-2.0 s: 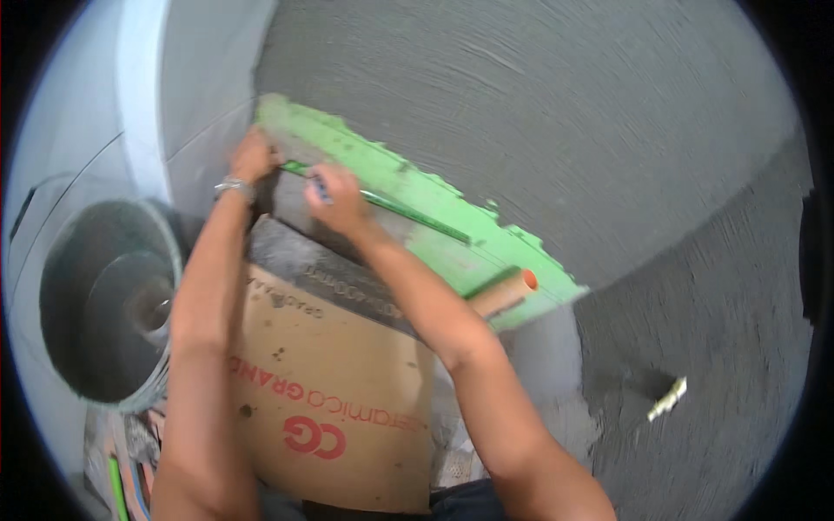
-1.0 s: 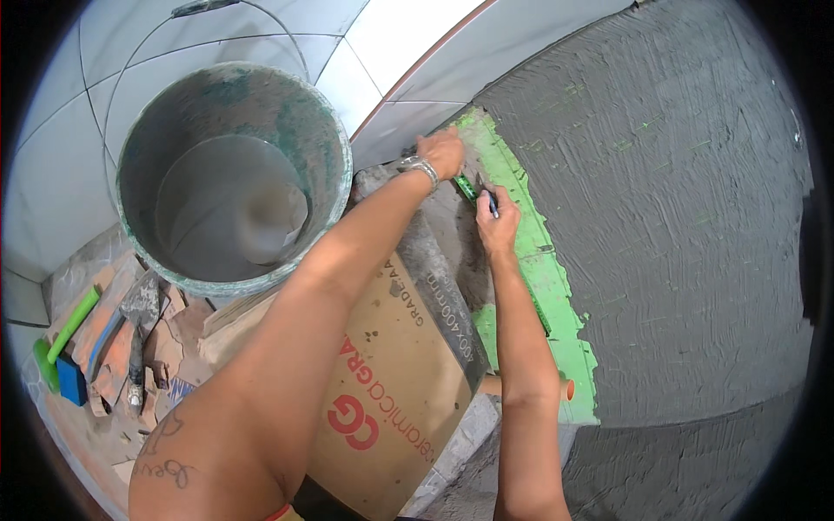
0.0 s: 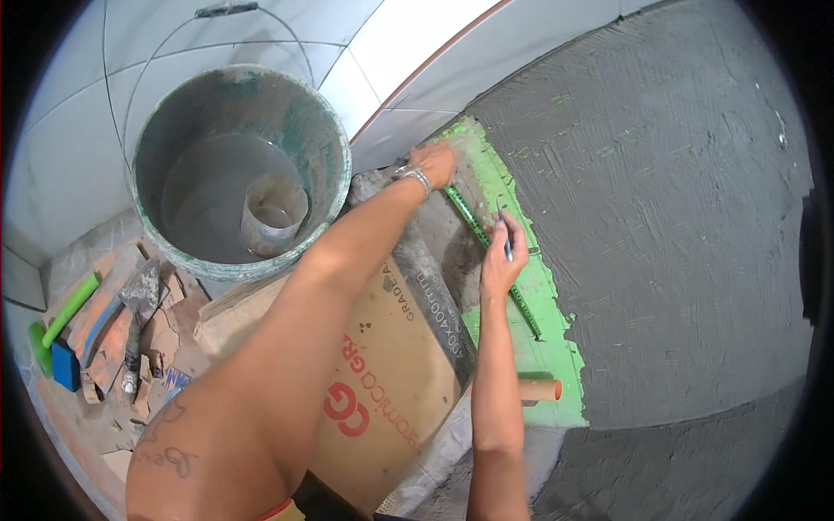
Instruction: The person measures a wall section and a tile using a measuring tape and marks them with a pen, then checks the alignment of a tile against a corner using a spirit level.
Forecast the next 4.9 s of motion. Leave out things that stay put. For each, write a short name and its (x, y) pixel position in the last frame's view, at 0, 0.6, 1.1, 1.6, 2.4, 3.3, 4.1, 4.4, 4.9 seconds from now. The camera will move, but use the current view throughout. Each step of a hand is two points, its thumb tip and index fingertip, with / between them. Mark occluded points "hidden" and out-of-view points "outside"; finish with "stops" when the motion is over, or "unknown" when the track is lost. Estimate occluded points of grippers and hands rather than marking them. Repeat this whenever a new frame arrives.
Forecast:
green tape measure: (474, 228) (492, 156) (477, 174) (487, 168) (482, 170) (574, 254) (614, 222) (631, 168) (590, 142)
blue pen: (506, 242) (502, 322) (479, 226) (479, 209) (470, 214) (606, 288) (795, 241) (730, 122) (689, 72)
left hand: (447, 177)/(449, 168) (440, 148)/(429, 142) (423, 155)/(411, 150) (428, 152)/(416, 150) (426, 154)/(418, 147) (574, 253)/(561, 246) (475, 207)/(490, 220) (492, 267)/(488, 271) (481, 302)/(484, 300)
right hand: (503, 224)/(503, 215) (502, 294)/(500, 287) (474, 212)/(477, 202) (474, 198)/(477, 186) (467, 203)/(469, 192) (556, 303)/(586, 268) (789, 289)/(785, 256) (740, 165)/(723, 140) (705, 114)/(685, 99)

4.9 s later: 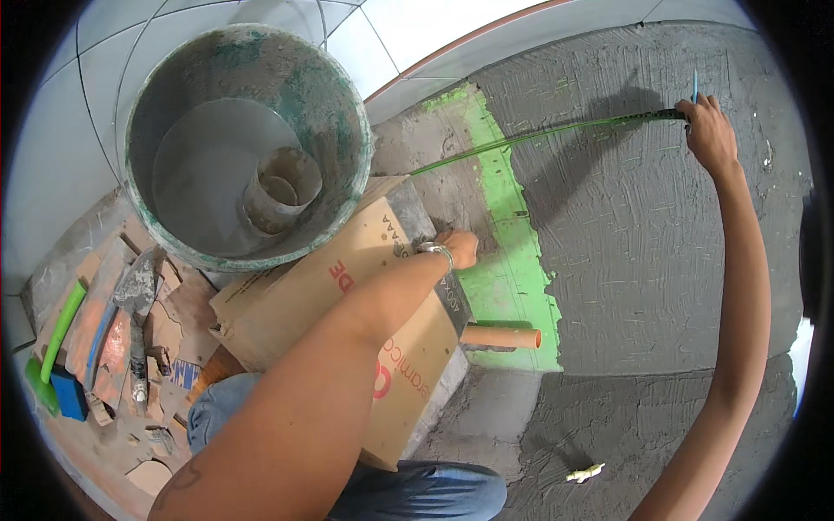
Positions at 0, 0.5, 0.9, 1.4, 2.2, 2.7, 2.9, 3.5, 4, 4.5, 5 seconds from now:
green tape measure: (586, 124) (568, 125) (550, 120) (539, 124) (531, 126) (522, 126) stops
blue pen: (695, 89) (671, 75) (654, 72) (634, 78) (632, 81) (630, 80) (628, 74) (624, 76) (620, 78) stops
left hand: (467, 256)/(468, 254) (468, 256)/(468, 254) (473, 252)/(477, 246) (480, 207)/(472, 164) (486, 187)/(487, 138) (479, 184)/(488, 138) (483, 185)/(486, 137) (485, 184)/(489, 136) (486, 191)/(484, 140) (482, 189)/(487, 141) (477, 184)/(482, 138)
right hand: (700, 128)/(684, 109) (678, 111)/(665, 97) (659, 106)/(647, 90) (639, 111)/(627, 98) (640, 116)/(626, 102) (641, 118)/(624, 99) (639, 115)/(623, 98) (634, 113)/(621, 96) (625, 114)/(617, 104) stops

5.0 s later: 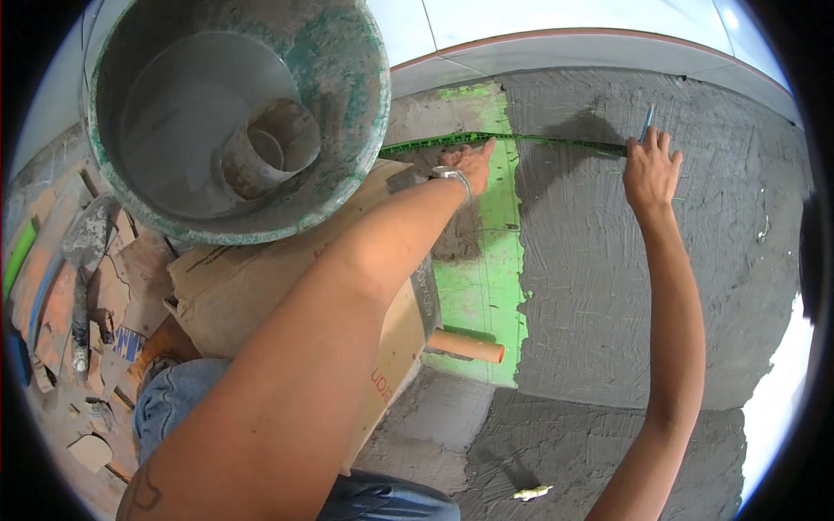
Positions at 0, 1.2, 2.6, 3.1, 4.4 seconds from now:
green tape measure: (534, 138) (545, 324) (557, 307) (589, 262) (570, 292)
blue pen: (648, 122) (616, 316) hidden (573, 292) (531, 305)
left hand: (474, 185)/(490, 140) (428, 209)/(424, 203) (526, 311)/(517, 296) (582, 266)/(584, 263) (673, 312)/(677, 300)
right hand: (640, 158)/(635, 148) (601, 342)/(601, 339) (608, 318)/(614, 316) (581, 295)/(587, 281) (531, 308)/(514, 302)

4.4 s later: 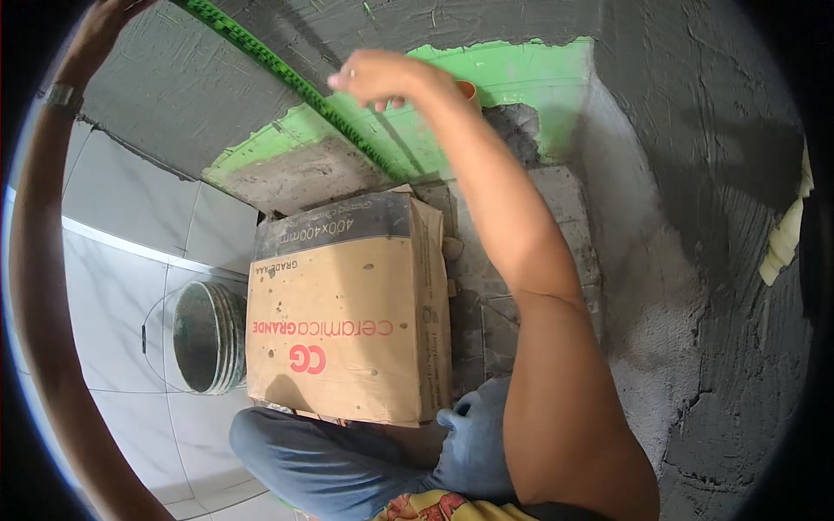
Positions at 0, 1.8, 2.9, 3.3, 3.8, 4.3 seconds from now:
green tape measure: (267, 59) (267, 58) (303, 52) (311, 57) (313, 50) (320, 51)
blue pen: (341, 73) outside (371, 111) (371, 106) (369, 99) (363, 92)
right hand: (332, 83)/(348, 96) outside/(347, 21) (364, 120)/(366, 113) (366, 116)/(368, 112) (356, 107)/(364, 105) (350, 96)/(366, 98)

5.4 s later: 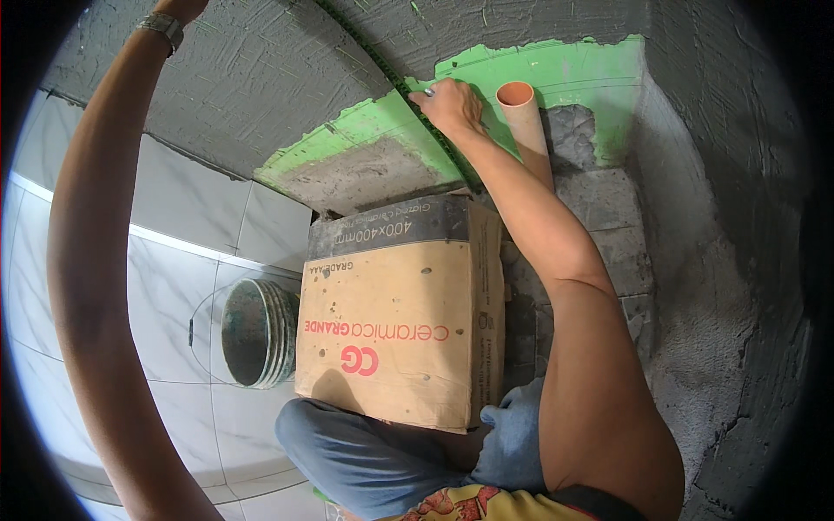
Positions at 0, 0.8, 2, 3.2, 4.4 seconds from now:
green tape measure: (384, 68) (368, 54) (378, 48) (357, 22) (285, 1)
blue pen: (427, 92) (425, 100) (437, 95) (432, 100) (418, 121)
right hand: (414, 98)/(434, 100) (415, 109)/(430, 105) (427, 100)/(439, 100) (432, 101)/(441, 102) (415, 119)/(423, 119)

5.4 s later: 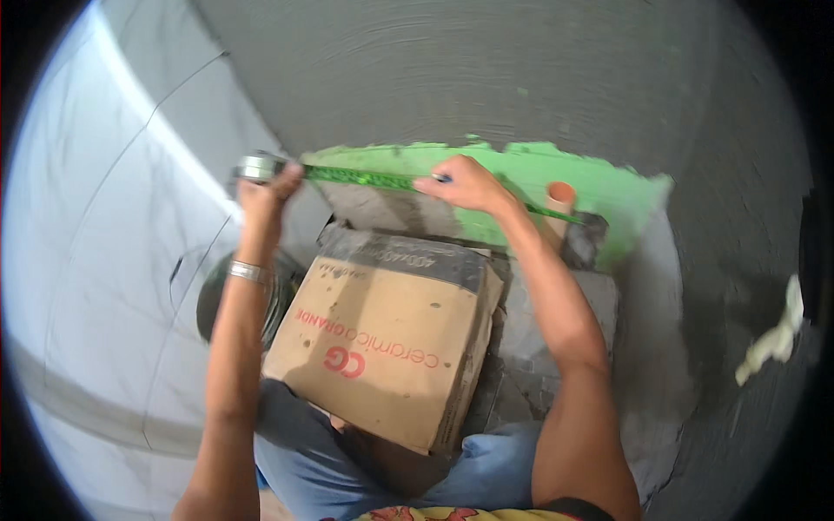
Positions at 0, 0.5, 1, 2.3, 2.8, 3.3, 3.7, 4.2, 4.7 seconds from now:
green tape measure: (339, 175) (369, 239) (410, 321) outside outside outside stops
blue pen: (442, 178) hidden hidden outside outside outside stops
left hand: (304, 164)/(286, 158) (336, 202)/(332, 197) (374, 294)/(432, 290) outside (399, 514)/(400, 507) (402, 509)/(404, 502) (409, 510)/(411, 505) stops
right hand: (425, 189)/(446, 198) (428, 192)/(441, 193) (426, 282)/(443, 287) outside outside outside stops

